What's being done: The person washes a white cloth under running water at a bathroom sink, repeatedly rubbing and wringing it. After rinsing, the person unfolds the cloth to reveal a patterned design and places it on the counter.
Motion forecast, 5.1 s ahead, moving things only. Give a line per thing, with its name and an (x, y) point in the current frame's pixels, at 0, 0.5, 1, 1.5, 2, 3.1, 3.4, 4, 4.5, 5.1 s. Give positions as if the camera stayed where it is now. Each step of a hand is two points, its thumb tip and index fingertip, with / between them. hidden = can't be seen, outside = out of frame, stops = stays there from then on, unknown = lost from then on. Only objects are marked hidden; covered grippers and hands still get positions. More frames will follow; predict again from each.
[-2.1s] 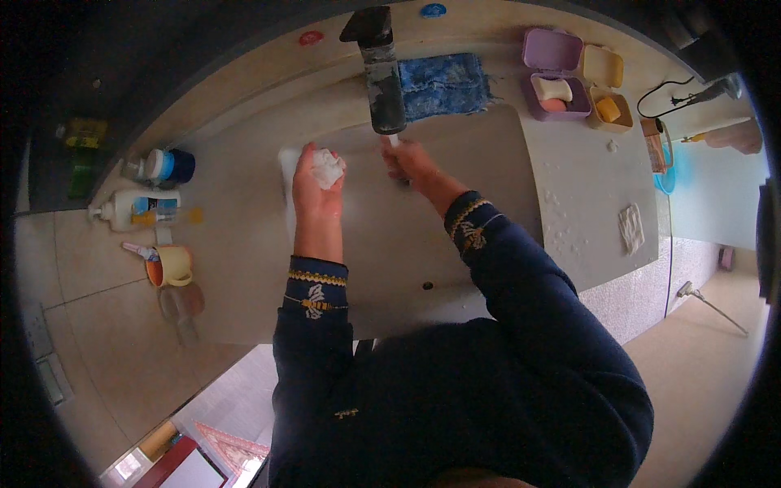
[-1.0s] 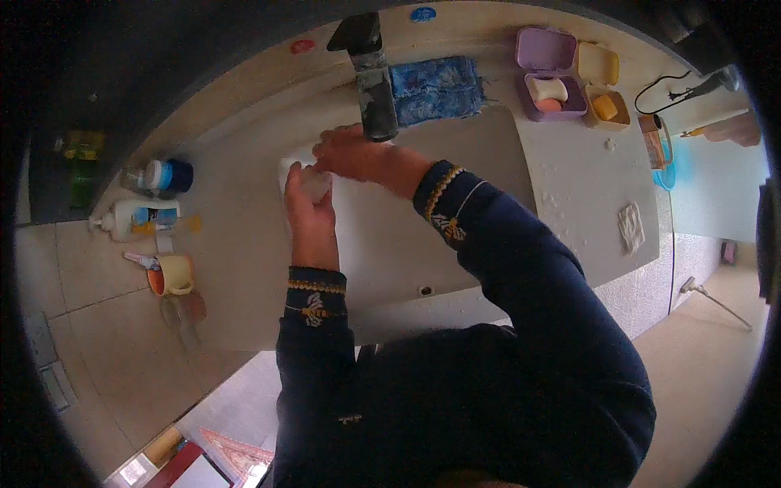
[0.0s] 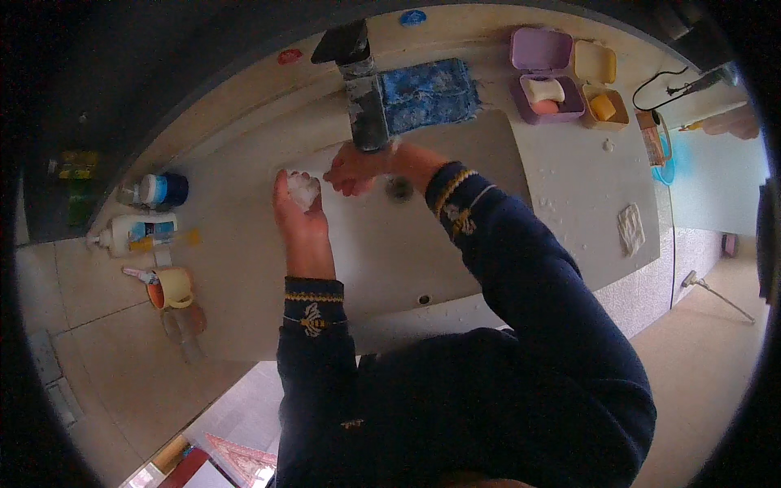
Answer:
white cloth with printed pattern: (303, 190) (308, 187) (306, 189) (301, 193) (296, 194) (329, 185) (401, 172) (420, 173) (375, 168) (379, 168)
left hand: (279, 172)/(290, 173) (284, 170)/(293, 172) (284, 171)/(291, 172) (278, 176)/(287, 177) (275, 177)/(285, 177) (312, 166)/(320, 162) (348, 153)/(360, 147) (391, 128)/(387, 131) (359, 143)/(366, 135) (348, 144)/(363, 135)
right hand: (332, 182)/(339, 184) (364, 160)/(358, 140) (350, 171)/(361, 169) (314, 162)/(312, 152) (320, 176)/(321, 171) (355, 149)/(355, 151) (405, 159)/(400, 153) (435, 150)/(420, 149) (404, 142)/(401, 127) (391, 150)/(379, 147)

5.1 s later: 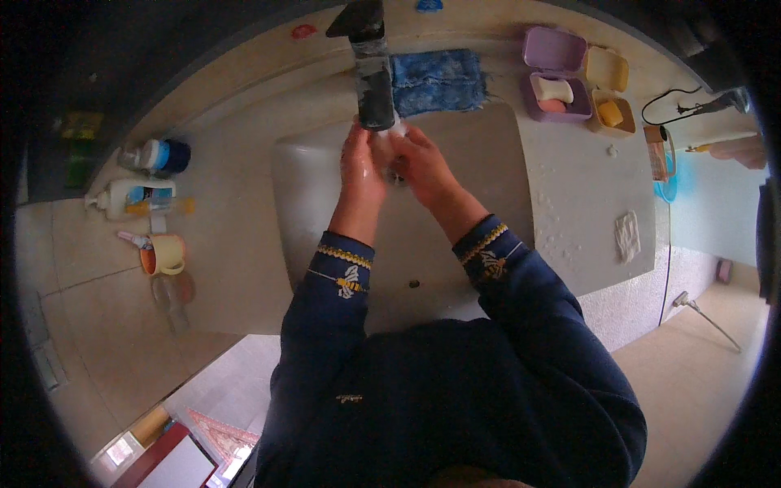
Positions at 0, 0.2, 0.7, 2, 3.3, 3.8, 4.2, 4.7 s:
white cloth with printed pattern: (388, 145) (404, 137) (433, 141) (435, 147) (431, 151) (388, 157) (340, 166) (337, 169)
left hand: (360, 118)/(375, 111) (359, 116)/(371, 109) (401, 101)/(397, 109) (382, 104)/(388, 110) (400, 116)/(397, 119) (362, 129)/(389, 124) (316, 152)/(333, 144) (319, 151)/(328, 147)
right hand: (402, 128)/(390, 125) (427, 121)/(408, 119) (455, 130)/(436, 128) (453, 134)/(433, 133) (447, 133)/(432, 135) (405, 136)/(399, 138) (392, 133)/(386, 135) (346, 107)/(343, 106)

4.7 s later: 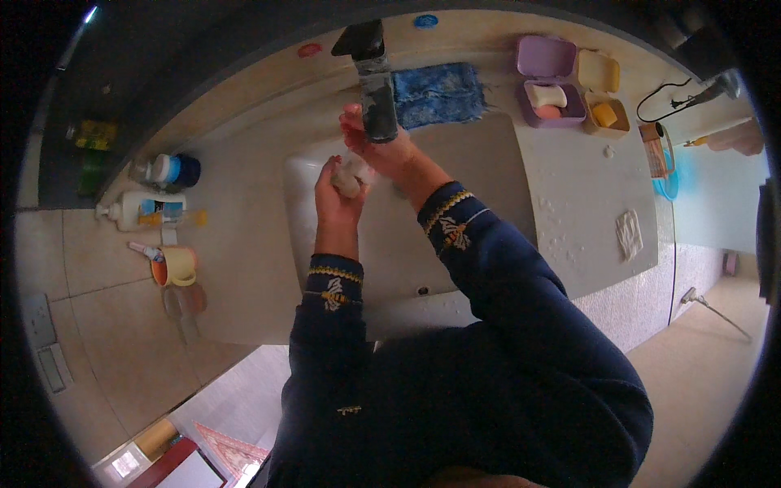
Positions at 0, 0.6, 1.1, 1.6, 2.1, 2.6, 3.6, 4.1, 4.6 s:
white cloth with printed pattern: (350, 177) (391, 158) (398, 156) (387, 166) (387, 162) hidden hidden (429, 169) (462, 178)
black faucet lever: (360, 38) (360, 38) (354, 38) (350, 40) (351, 40) (347, 55) stops
left hand: (332, 158)/(341, 155) (381, 137)/(391, 131) (383, 128)/(391, 125) (373, 133)/(379, 146) (370, 135)/(379, 133) (372, 144)/(389, 137) (368, 140)/(378, 170) (400, 145)/(440, 143) (423, 166)/(419, 134)
right hand: (360, 114)/(356, 114) (417, 121)/(420, 118) (368, 50)/(359, 49) (363, 51)/(352, 53) (348, 57)/(333, 65) (368, 117)/(360, 114) (441, 150)/(429, 135) (422, 180)/(422, 156) (473, 199)/(468, 184)

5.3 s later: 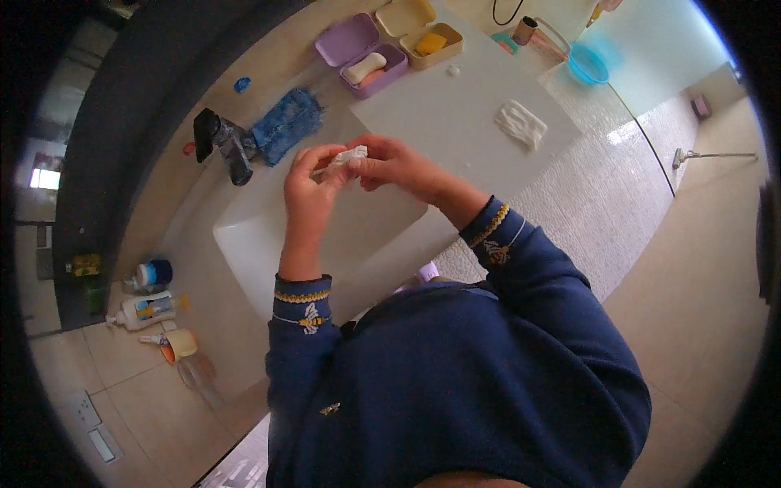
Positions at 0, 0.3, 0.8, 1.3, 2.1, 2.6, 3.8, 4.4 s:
white cloth with printed pattern: (347, 157) (358, 172) (339, 165) (332, 173) (362, 166) (484, 107) (499, 74) (523, 78)
left hand: (348, 165)/(341, 151) (344, 157)/(352, 155) (325, 166)/(325, 158) (319, 185)/(316, 158) (338, 162)/(364, 156) (479, 136)/(474, 123) (491, 42)/(486, 40) (502, 54)/(493, 52)
right hand: (354, 160)/(346, 161) (368, 154)/(364, 166) (345, 168)/(349, 150) (341, 166)/(343, 162) (383, 129)/(378, 125) (516, 71)/(507, 71) (517, 48)/(493, 40) (534, 46)/(518, 47)

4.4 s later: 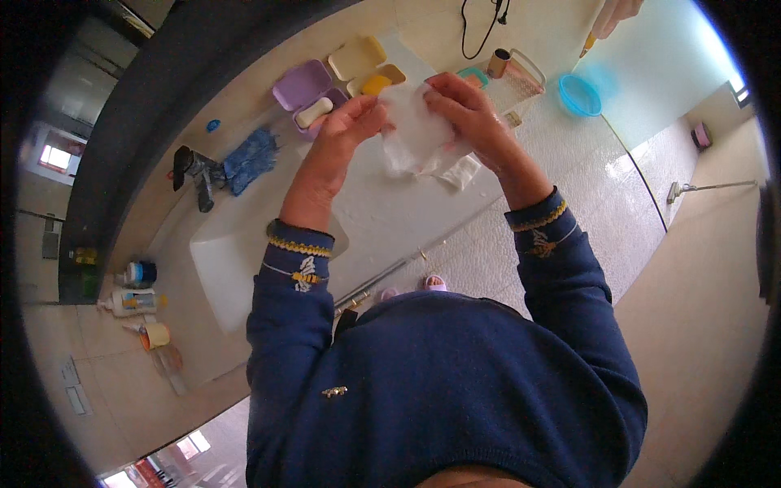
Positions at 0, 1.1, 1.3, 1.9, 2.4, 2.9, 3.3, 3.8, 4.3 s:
white cloth with printed pattern: (417, 128) (369, 120) (371, 121) (423, 133) (413, 139) (383, 130) (357, 119) (354, 120) (375, 125)
left hand: (386, 109)/(387, 105) (303, 91)/(312, 80) (298, 92)/(307, 83) (324, 124)/(384, 118) (358, 110)/(373, 93) (340, 96)/(355, 90) (315, 91)/(343, 83) (293, 103)/(297, 83) (306, 113)/(293, 91)
right hand: (430, 93)/(420, 94) (416, 121)/(403, 118) (426, 112)/(415, 112) (439, 89)/(414, 94) (407, 111)/(395, 117) (431, 118)/(419, 114) (431, 115)/(373, 140) (429, 109)/(412, 112) (433, 99)/(440, 89)

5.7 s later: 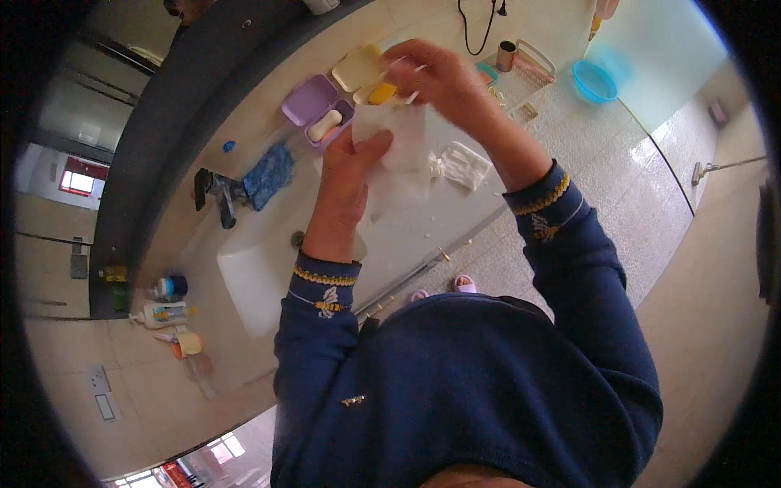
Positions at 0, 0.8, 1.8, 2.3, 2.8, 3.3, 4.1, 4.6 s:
white cloth with printed pattern: (394, 146) (386, 136) (406, 164) (372, 112) (389, 131) (358, 161) (437, 181) (437, 181)
crumpled white cloth: (461, 166) (461, 166) (461, 166) (461, 166) (461, 166) (428, 162) (436, 125) (403, 122)
left hand: (389, 136)/(383, 115) (353, 129)/(360, 120) (367, 153)/(383, 150) (340, 118)/(345, 94) (328, 108)/(350, 88) (341, 140)/(340, 130) (407, 139)/(399, 127) (373, 131)/(371, 124)
right hand: (403, 65)/(393, 64) (408, 121)/(404, 119) (418, 135)/(408, 137) (413, 86)/(399, 81) (425, 89)/(402, 86) (428, 160)/(426, 151) (451, 116)/(443, 121) (440, 107)/(430, 114)

